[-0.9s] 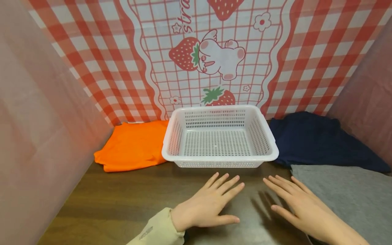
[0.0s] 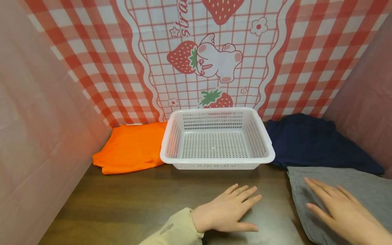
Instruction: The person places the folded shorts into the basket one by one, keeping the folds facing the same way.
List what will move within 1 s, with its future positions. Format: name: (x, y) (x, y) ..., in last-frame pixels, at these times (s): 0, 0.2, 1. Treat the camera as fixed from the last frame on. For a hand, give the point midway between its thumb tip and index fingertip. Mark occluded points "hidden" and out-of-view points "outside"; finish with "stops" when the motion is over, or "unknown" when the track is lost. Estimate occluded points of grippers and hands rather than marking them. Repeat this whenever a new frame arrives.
left hand: (263, 211) (268, 213) (279, 206)
right hand: (305, 192) (311, 193) (333, 188)

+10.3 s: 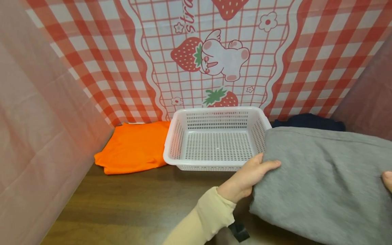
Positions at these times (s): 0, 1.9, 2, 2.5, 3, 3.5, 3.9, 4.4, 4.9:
gray folded shorts: (328, 184) (270, 151) (268, 150) (255, 147) (245, 144) (236, 137) (229, 134) (227, 130) (225, 128)
left hand: (284, 159) (237, 132) (235, 131) (226, 130) (218, 129) (209, 123) (206, 120) (205, 117) (204, 116)

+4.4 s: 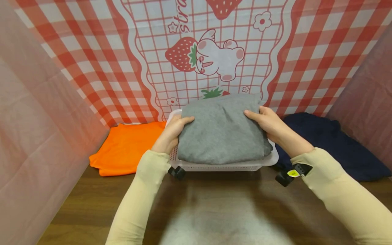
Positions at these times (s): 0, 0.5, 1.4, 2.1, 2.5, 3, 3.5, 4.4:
gray folded shorts: (222, 130) (221, 128) (218, 133) (216, 136) (215, 136) (215, 138) stops
left hand: (200, 118) (199, 116) (198, 124) (196, 128) (195, 129) (195, 134) (193, 134) (196, 142)
right hand: (247, 111) (245, 111) (243, 121) (241, 128) (242, 129) (245, 128) (246, 133) (245, 129)

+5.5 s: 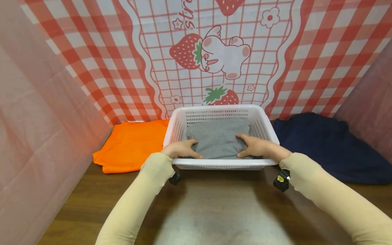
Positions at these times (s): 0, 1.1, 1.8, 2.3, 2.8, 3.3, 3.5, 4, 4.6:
left hand: (204, 148) (213, 147) (208, 152) (202, 155) (210, 149) (226, 145) (231, 146) (244, 150) (264, 161)
right hand: (239, 144) (236, 145) (241, 152) (243, 157) (245, 151) (252, 147) (255, 147) (264, 148) (282, 150)

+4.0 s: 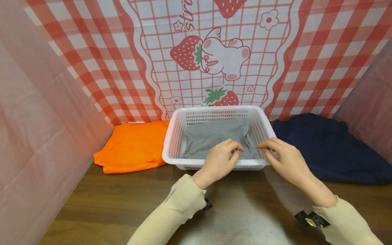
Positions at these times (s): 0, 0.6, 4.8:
navy folded shorts: (324, 147) (324, 147) (339, 175)
left hand: (244, 150) (264, 161) (300, 171)
right hand: (263, 148) (281, 150) unknown

